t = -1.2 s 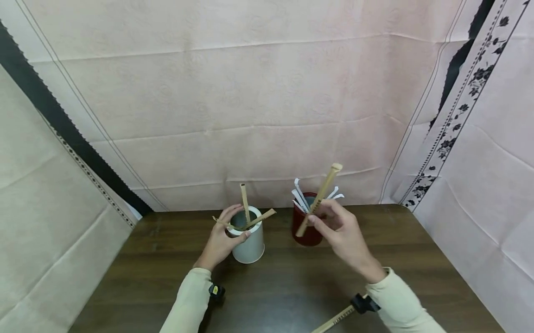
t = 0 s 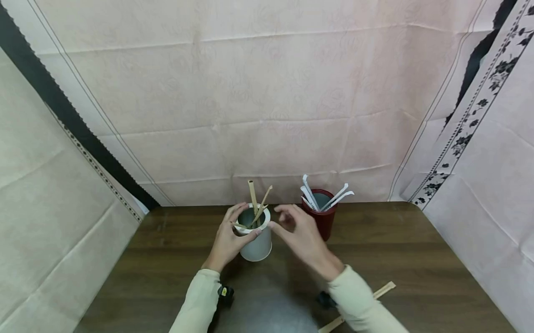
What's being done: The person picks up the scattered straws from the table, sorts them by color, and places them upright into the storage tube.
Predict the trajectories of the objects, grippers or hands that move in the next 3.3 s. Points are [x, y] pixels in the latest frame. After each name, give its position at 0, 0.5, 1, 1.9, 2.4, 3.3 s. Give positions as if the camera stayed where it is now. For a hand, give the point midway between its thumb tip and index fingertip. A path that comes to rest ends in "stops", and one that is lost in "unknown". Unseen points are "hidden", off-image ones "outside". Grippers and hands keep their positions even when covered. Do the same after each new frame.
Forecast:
brown paper-wrapped straw: [375, 295] [375, 295] [362, 313] [325, 186] [268, 203] [260, 224]
right hand: [270, 219] [354, 288] [367, 304] [312, 196] [265, 207] unknown

